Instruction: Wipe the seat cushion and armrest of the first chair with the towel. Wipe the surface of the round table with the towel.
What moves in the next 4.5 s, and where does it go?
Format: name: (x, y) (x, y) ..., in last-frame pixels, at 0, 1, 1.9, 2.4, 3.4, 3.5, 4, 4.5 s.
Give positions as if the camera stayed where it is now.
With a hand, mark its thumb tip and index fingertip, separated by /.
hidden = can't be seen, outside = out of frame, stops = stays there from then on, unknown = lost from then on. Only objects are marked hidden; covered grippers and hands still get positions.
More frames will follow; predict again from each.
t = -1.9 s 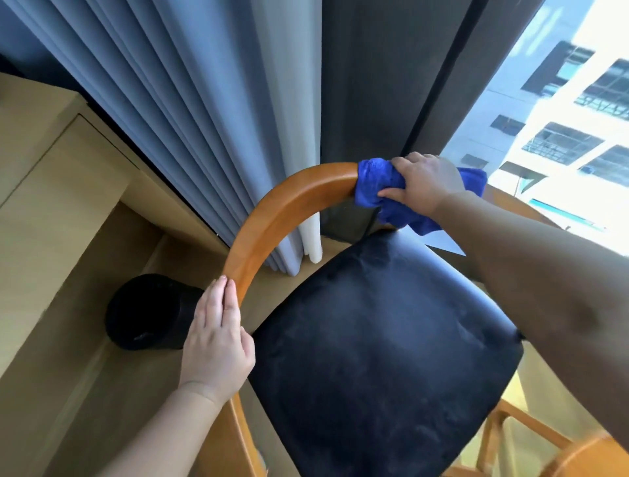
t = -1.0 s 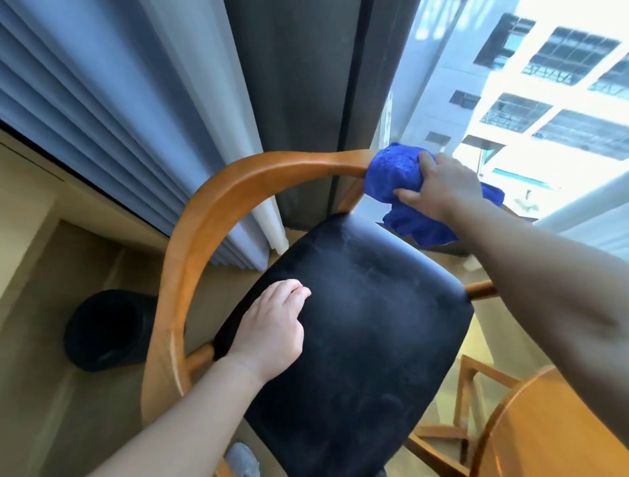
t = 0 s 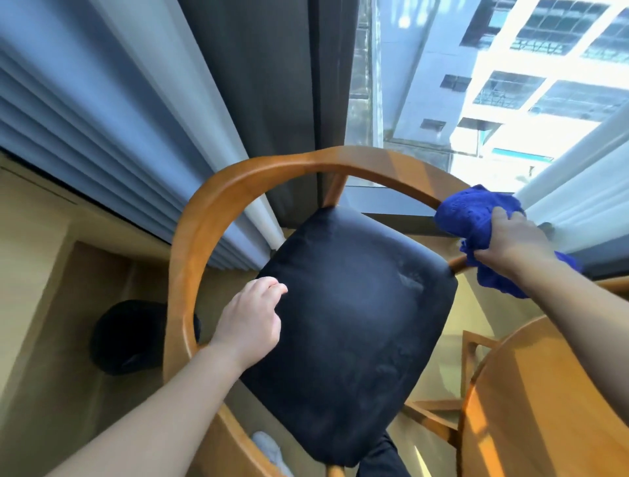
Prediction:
blue towel: (486, 234) (198, 256) (274, 196) (202, 316) outside outside hidden outside
left hand: (272, 307)/(284, 284) (182, 376)/(178, 281) (187, 368)/(178, 280) (184, 372)/(177, 281) outside outside unknown
right hand: (468, 253)/(498, 222) (197, 292)/(202, 234) (267, 195)/(289, 171) (207, 335)/(192, 299) outside outside unknown

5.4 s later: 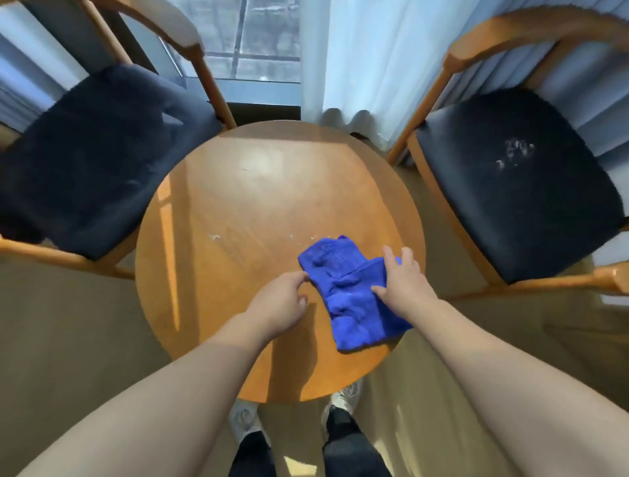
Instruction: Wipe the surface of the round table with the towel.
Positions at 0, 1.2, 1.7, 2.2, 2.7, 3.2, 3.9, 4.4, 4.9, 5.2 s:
blue towel: (354, 293) (388, 226) (371, 207) (363, 306) (346, 299) (325, 234) (298, 361) (272, 282) (260, 254) (251, 328)
left hand: (303, 294)/(310, 275) (313, 327)/(304, 271) (313, 329)/(303, 271) (314, 331)/(303, 273) (255, 336)/(246, 311) (223, 360)/(216, 337) (199, 378)/(190, 356) (184, 375)/(176, 354) (175, 390)/(167, 369) (167, 397)/(161, 375)
right hand: (372, 286)/(388, 247) (357, 239)/(369, 203) (342, 217)/(347, 190) (331, 319)/(339, 287) (315, 316)/(321, 286) (294, 245)/(300, 215) (269, 397)/(267, 357) (241, 303)/(245, 271) (229, 271)/(234, 238) (220, 352)/(226, 317)

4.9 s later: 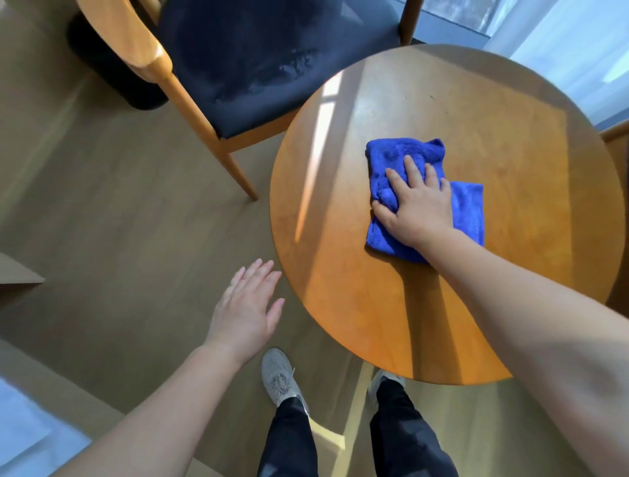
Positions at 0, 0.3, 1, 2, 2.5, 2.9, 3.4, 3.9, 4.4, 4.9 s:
blue towel: (415, 200) (374, 274) (360, 206) (316, 226) (350, 140) (365, 113) (392, 85) (431, 181) (436, 140) (442, 86)
left hand: (280, 299)/(274, 275) (272, 302)/(268, 278) (248, 291)/(244, 268) (232, 265)/(229, 251) (280, 221)/(273, 194) (335, 199)/(312, 135) (335, 200)/(321, 129) (342, 201)/(333, 127) (352, 192)/(352, 120) (349, 188)/(352, 122)
right hand: (374, 203)/(388, 170) (335, 283)/(345, 250) (326, 214)/(329, 183) (278, 243)/(279, 215) (314, 149)/(312, 119) (329, 123)/(327, 95) (356, 82)/(361, 63) (393, 188)/(398, 164) (399, 140)/(404, 122) (405, 80)/(413, 58)

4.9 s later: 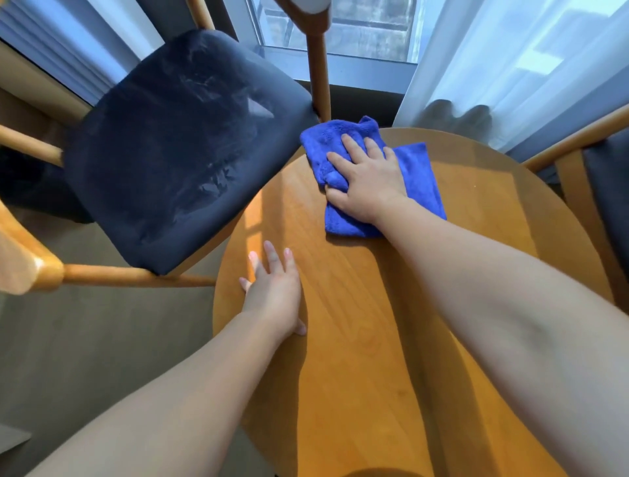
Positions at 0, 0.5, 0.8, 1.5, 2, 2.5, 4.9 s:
blue towel: (370, 179) (448, 272) (449, 272) (419, 166) (503, 255) (523, 287) hidden
left hand: (300, 326)/(285, 245) (307, 330)/(284, 246) (353, 320)/(343, 233) (349, 318)/(344, 234) (353, 320)/(344, 233) (403, 331)/(414, 247) unknown
right hand: (329, 186)/(331, 155) (405, 279)/(410, 248) (404, 277)/(409, 244) (376, 169)/(381, 139) (457, 256)/(465, 227) (475, 283)/(483, 249) unknown

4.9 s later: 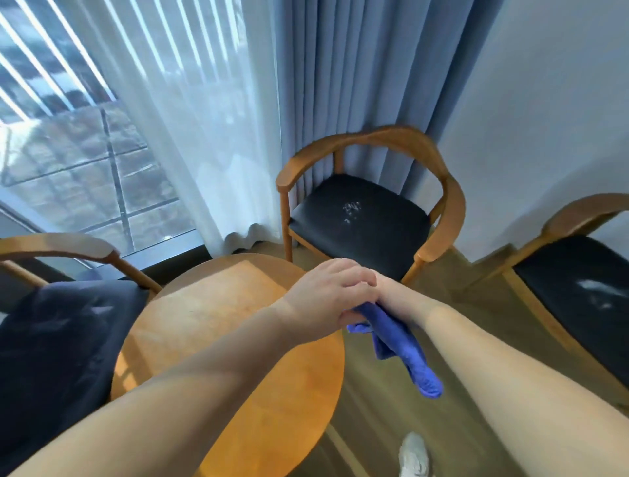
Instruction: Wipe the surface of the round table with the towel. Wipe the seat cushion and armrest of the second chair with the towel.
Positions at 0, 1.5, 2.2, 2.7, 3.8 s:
blue towel: (393, 339) (419, 169) (396, 197) (358, 211) (329, 211)
left hand: (365, 309)/(371, 295) (404, 156)/(403, 152) (381, 194)/(377, 191) (341, 201)/(339, 200) (297, 172)/(294, 166)
right hand: (350, 294)/(347, 297) (441, 163)/(431, 162) (408, 188)/(399, 189) (361, 193)/(352, 194) (317, 220)/(315, 209)

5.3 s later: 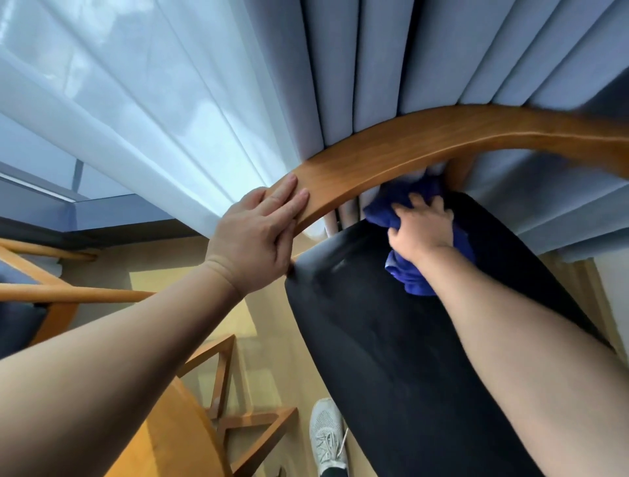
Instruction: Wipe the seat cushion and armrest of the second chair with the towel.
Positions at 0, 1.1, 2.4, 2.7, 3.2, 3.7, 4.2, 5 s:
blue towel: (418, 234) (470, 241) (341, 296) (342, 297) (388, 405) outside (430, 391) (440, 349)
left hand: (292, 220)/(305, 191) (298, 216)/(307, 185) outside/(299, 468) outside outside outside outside/(328, 471) (354, 437)/(347, 411)
right hand: (394, 227)/(397, 210) (459, 242)/(458, 210) (332, 318)/(309, 295) (330, 322)/(310, 300) (411, 457)/(383, 431) outside (436, 415)/(412, 414) (439, 375)/(411, 353)

